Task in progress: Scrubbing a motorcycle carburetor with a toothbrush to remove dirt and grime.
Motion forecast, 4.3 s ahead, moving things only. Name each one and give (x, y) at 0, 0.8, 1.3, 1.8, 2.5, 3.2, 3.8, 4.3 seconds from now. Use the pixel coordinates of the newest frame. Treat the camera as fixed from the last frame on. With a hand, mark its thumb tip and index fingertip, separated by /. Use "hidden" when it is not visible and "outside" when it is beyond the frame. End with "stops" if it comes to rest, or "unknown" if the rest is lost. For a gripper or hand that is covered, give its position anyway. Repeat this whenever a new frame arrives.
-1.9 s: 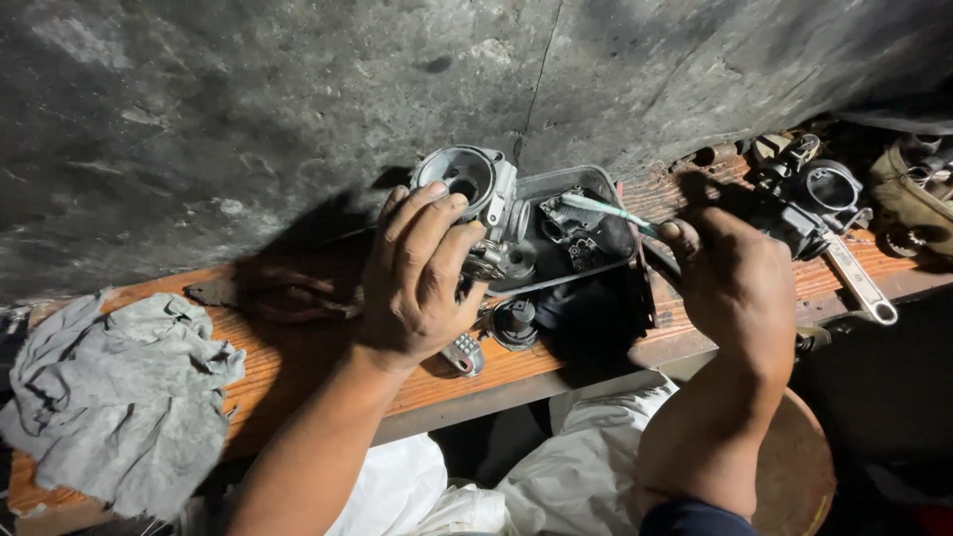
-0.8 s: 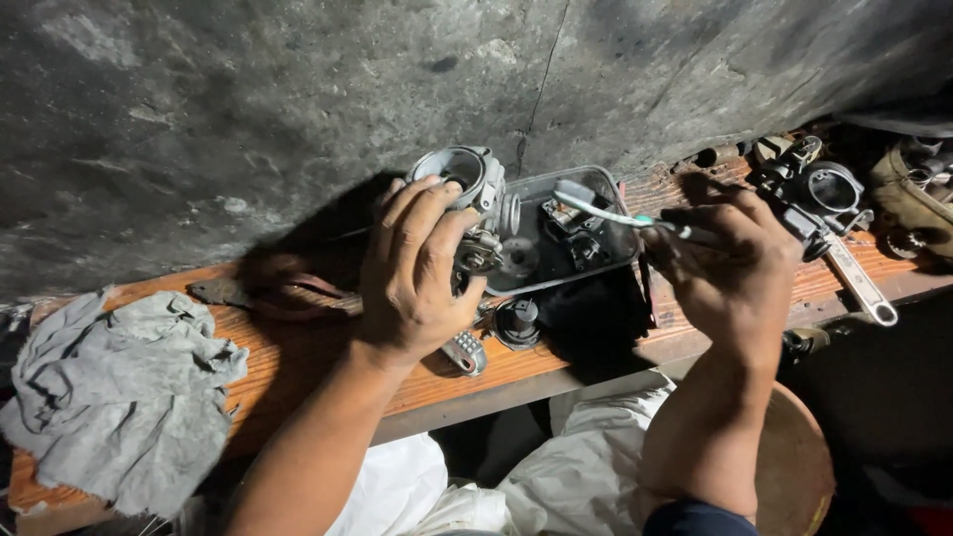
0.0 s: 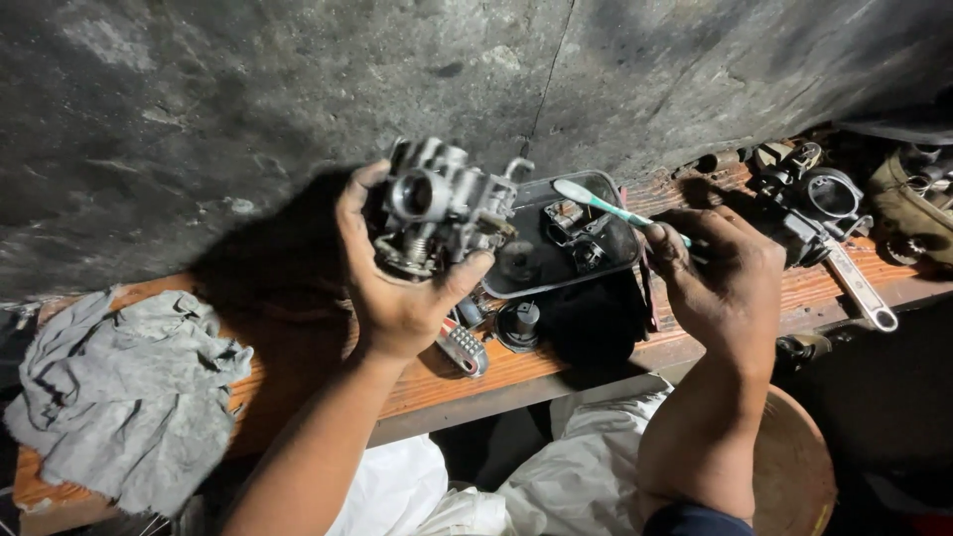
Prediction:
gray metal carburetor with brass jets: (444, 208) (475, 222) (502, 225) (549, 213) (542, 216) (499, 214) (508, 213) (524, 218)
green and white toothbrush: (625, 214) (581, 192) (601, 216) (662, 201) (625, 191) (641, 196) (652, 200) (590, 220)
left hand: (478, 261)/(386, 170) (477, 231)/(442, 180) (501, 275)/(450, 179) (554, 292)/(522, 139) (569, 260)/(541, 171) (513, 249)/(463, 147) (525, 248)/(479, 159) (542, 253)/(489, 163)
right hand: (652, 224)/(657, 222) (537, 289)/(564, 203) (515, 298)/(539, 208) (575, 262)/(568, 188) (592, 232)/(608, 169) (601, 251)/(608, 253) (694, 224)/(695, 206) (630, 229)/(626, 203)

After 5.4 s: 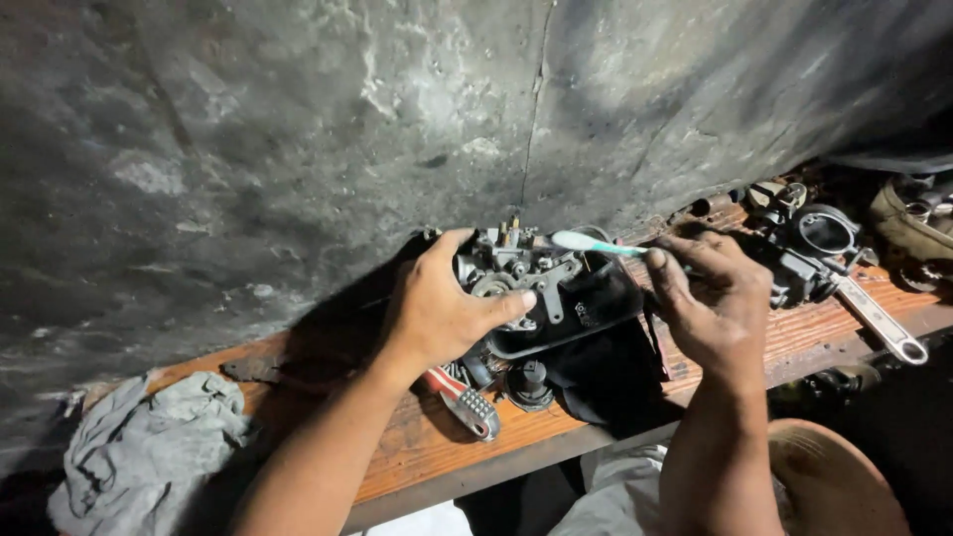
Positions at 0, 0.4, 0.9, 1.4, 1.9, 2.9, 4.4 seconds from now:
green and white toothbrush: (625, 250) (610, 269) (604, 276) (589, 284) (614, 271) (598, 286) (641, 282)
left hand: (534, 300)/(480, 238) (537, 304)/(477, 240) (535, 301)/(474, 240) (531, 311)/(476, 241) (529, 318)/(480, 242) (533, 322)/(480, 242) (521, 283)/(482, 244)
right hand: (651, 254)/(652, 245) (642, 275)/(643, 264) (632, 285)/(629, 271) (622, 285)/(623, 272) (643, 270)/(647, 261) (624, 289)/(627, 279) (672, 271)/(677, 261)

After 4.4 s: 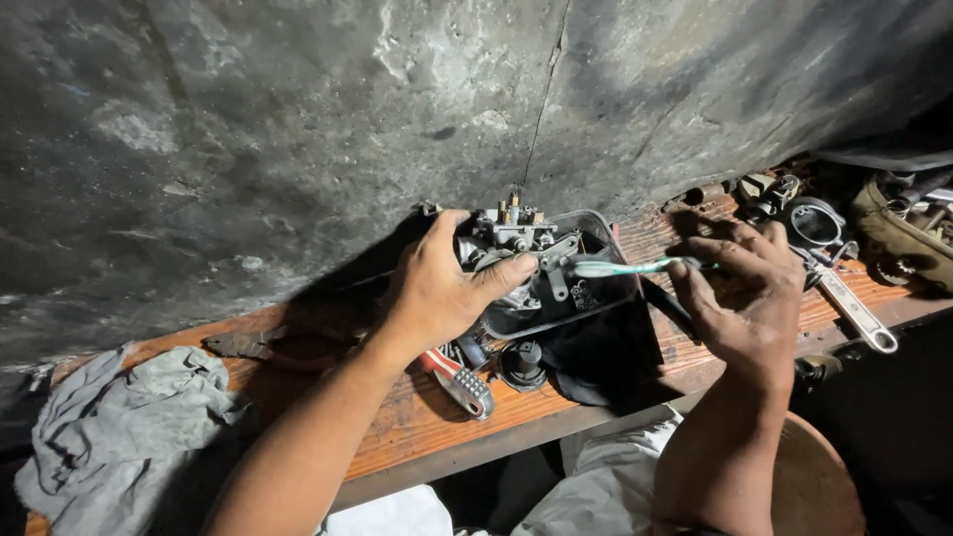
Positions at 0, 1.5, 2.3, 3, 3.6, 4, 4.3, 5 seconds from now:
green and white toothbrush: (643, 268) (633, 262) (635, 275) (573, 291) (600, 295) (598, 300) (579, 297) (598, 297)
right hand: (676, 258)/(679, 248) (661, 255)/(663, 239) (669, 272)/(666, 251) (604, 296)/(602, 295) (630, 308)/(638, 293) (629, 305)/(639, 311) (610, 308)/(612, 299) (625, 309)/(631, 297)

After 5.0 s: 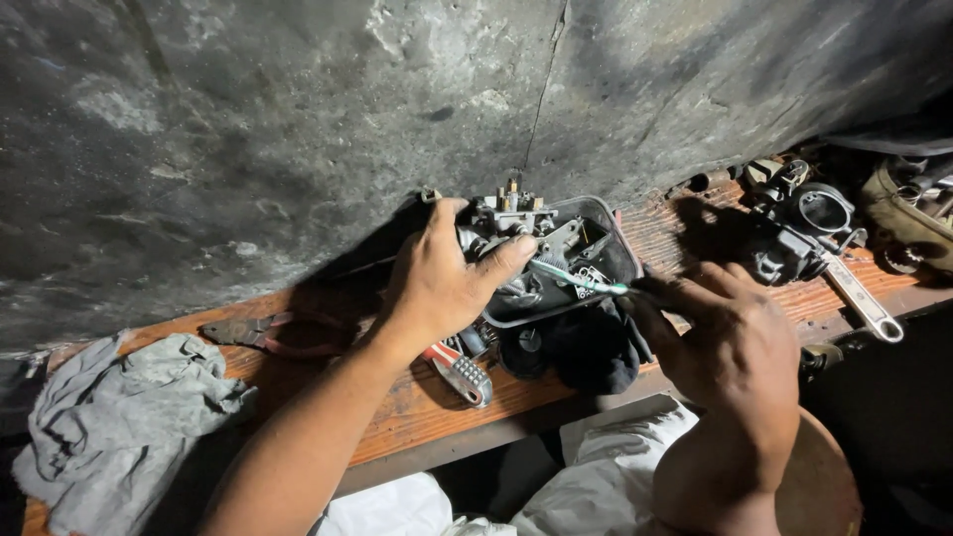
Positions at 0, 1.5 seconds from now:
green and white toothbrush: (599, 286) (632, 269)
right hand: (626, 298)/(632, 285) (656, 280)/(669, 272)

